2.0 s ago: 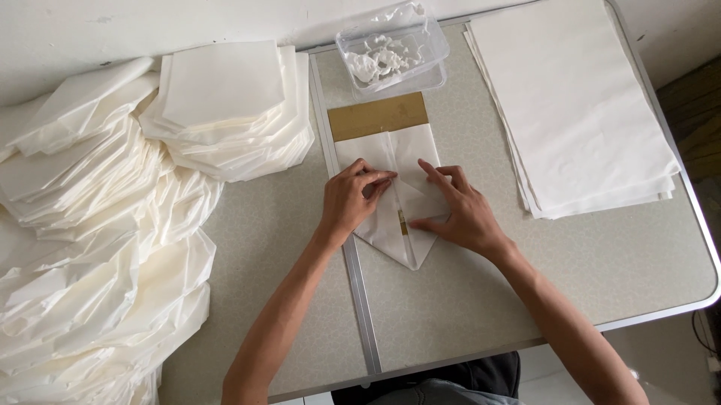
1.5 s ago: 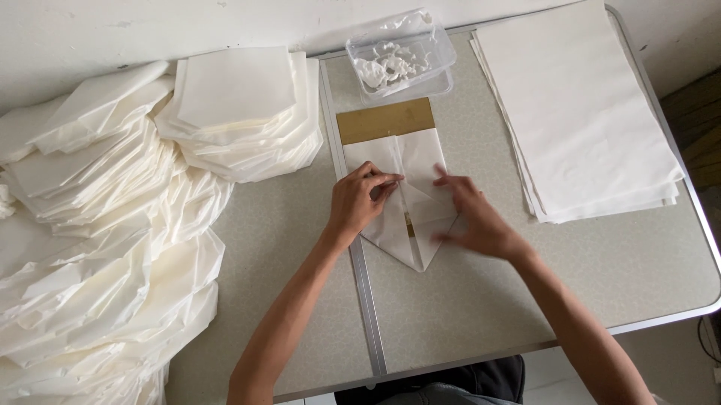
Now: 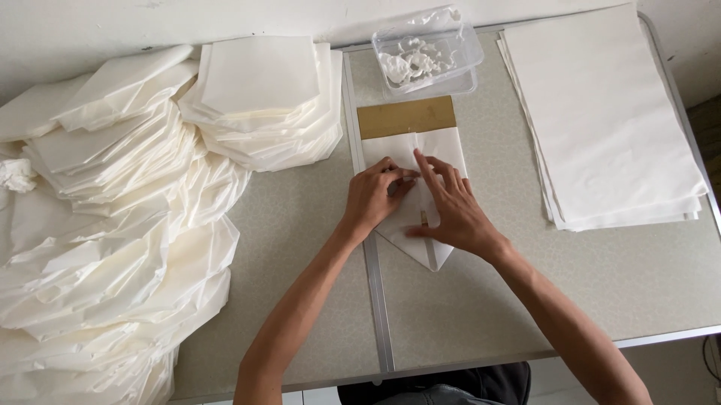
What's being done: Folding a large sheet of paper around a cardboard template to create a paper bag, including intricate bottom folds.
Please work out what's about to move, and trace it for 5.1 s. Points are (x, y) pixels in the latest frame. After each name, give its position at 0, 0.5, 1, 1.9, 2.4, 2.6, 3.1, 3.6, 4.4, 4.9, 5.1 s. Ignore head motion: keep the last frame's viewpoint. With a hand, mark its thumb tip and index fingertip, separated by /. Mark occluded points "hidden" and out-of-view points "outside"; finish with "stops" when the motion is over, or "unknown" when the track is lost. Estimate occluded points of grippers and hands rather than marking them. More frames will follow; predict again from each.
left hand: (412, 181)/(414, 177) (407, 184)/(412, 176) (410, 182)/(404, 186) (413, 174)/(412, 175) (417, 187)/(410, 192) (419, 185)/(412, 188) (425, 190)/(416, 188) (421, 189)/(414, 190) (425, 187)/(415, 190) stops
right hand: (402, 240)/(415, 152) (412, 290)/(403, 186) (376, 238)/(392, 153) (423, 187)/(420, 153) (434, 194)/(430, 148) (434, 190)/(432, 150) (430, 185)/(428, 156) (402, 99)/(401, 64) (448, 181)/(438, 172) (454, 180)/(439, 176) (455, 178)/(441, 172)

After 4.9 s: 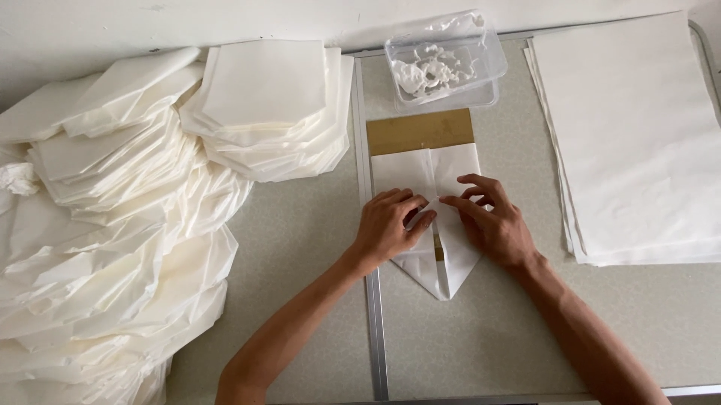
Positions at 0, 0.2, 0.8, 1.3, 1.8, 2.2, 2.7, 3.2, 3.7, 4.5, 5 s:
left hand: (435, 213)/(425, 210) (434, 212)/(425, 211) (434, 212)/(425, 210) (434, 212)/(426, 210) (435, 212)/(425, 212) (434, 213)/(426, 210) (436, 214)/(426, 210) (430, 219)/(424, 212) (414, 230)/(413, 218) (414, 230)/(418, 222) (418, 225)/(416, 222)
right hand: (465, 206)/(448, 201) (466, 204)/(450, 197) (460, 212)/(451, 177) (458, 216)/(445, 188) (455, 219)/(435, 212) (452, 203)/(444, 178) (440, 208)/(438, 180) (453, 211)/(444, 181) (451, 223)/(447, 186) (461, 229)/(450, 191) (457, 223)/(452, 187)

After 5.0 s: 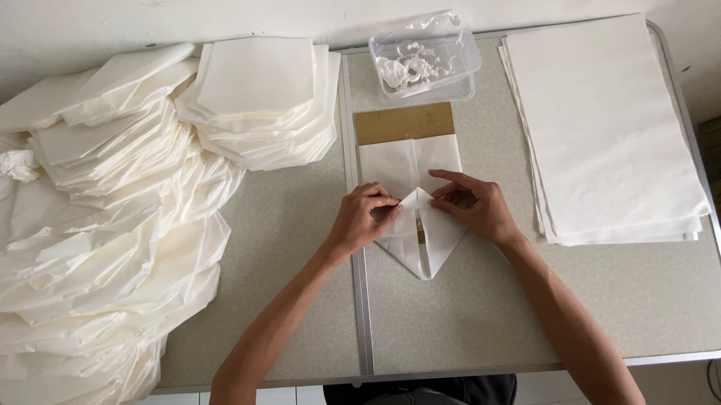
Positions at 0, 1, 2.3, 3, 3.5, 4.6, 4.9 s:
left hand: (401, 209)/(399, 207) (426, 228)/(408, 208) (425, 239)/(404, 219) (403, 215)/(394, 227) (417, 226)/(402, 223) (406, 226)/(415, 203) (402, 206)/(407, 207)
right hand: (436, 206)/(432, 173) (448, 215)/(432, 186) (431, 225)/(424, 170) (440, 215)/(425, 166) (417, 224)/(421, 174) (444, 190)/(431, 168) (443, 203)/(435, 188)

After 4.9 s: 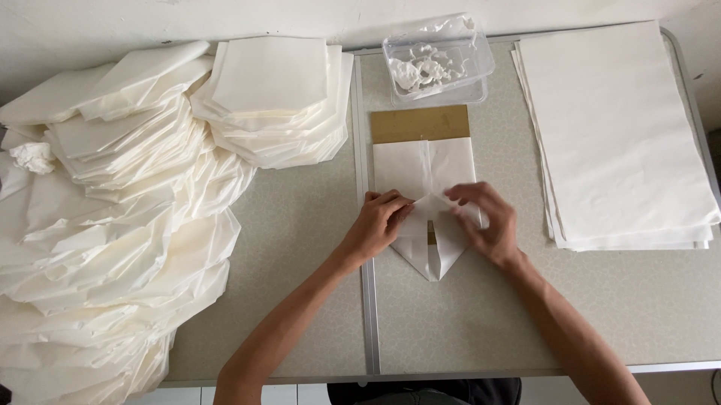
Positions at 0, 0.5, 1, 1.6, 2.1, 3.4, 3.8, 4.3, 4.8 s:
left hand: (412, 207)/(417, 209) (413, 205)/(416, 209) (413, 207)/(416, 208) (411, 208)/(415, 208) (421, 221)/(415, 209) (430, 237)/(417, 219) stops
right hand: (454, 206)/(446, 191) (432, 216)/(425, 209) (445, 208)/(441, 203) (450, 211)/(446, 175) (453, 211)/(447, 176) (450, 214)/(434, 184) (458, 212)/(443, 178) (459, 212)/(447, 174) (443, 217)/(437, 177)

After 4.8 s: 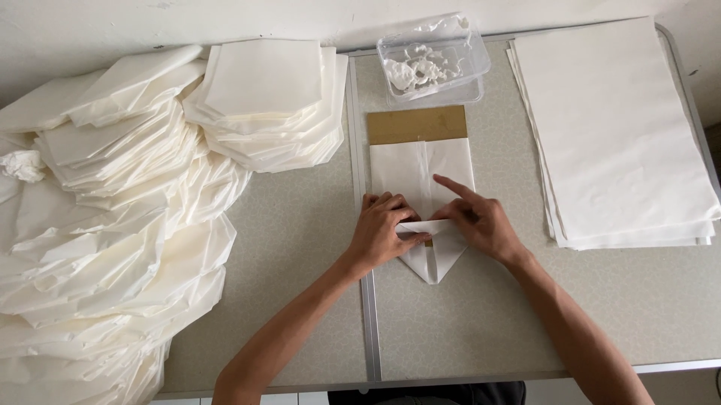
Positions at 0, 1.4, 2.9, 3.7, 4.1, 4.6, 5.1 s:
left hand: (428, 238)/(416, 225) (428, 233)/(418, 219) (419, 227)/(420, 220) (404, 221)/(420, 217) (412, 219)/(419, 218) (436, 286)/(428, 263) (433, 276)/(437, 272)
right hand: (442, 218)/(435, 178) (426, 230)/(423, 187) (426, 197)/(421, 172) (419, 114)/(415, 80) (436, 281)/(425, 272) (461, 255)/(445, 240) (456, 272)/(446, 238)

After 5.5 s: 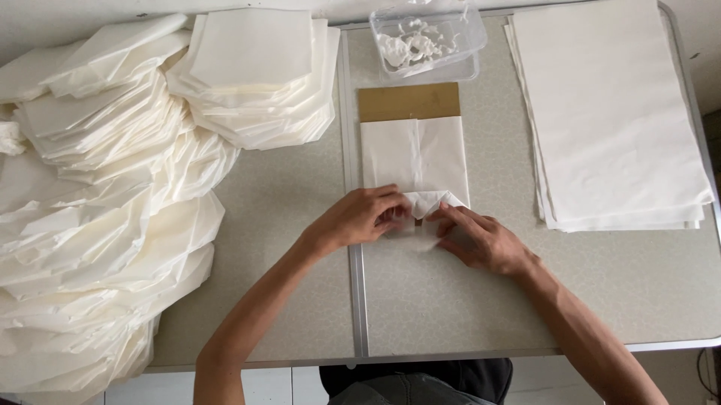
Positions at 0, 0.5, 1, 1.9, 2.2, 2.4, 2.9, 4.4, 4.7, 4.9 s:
left hand: (401, 227)/(405, 215) (403, 248)/(395, 239) (398, 233)/(394, 229) (388, 234)/(403, 216) (397, 228)/(409, 208) (395, 236)/(411, 207) (402, 225)/(409, 204) (389, 236)/(411, 200) (390, 238)/(413, 204) (402, 229)/(413, 199)
right hand: (441, 243)/(437, 201) (435, 241)/(426, 211) (434, 235)/(437, 185) (430, 226)/(442, 177) (429, 227)/(442, 176) (430, 232)/(438, 180) (428, 226)/(439, 178) (447, 241)/(429, 189) (435, 238)/(428, 193) (431, 227)/(435, 180)

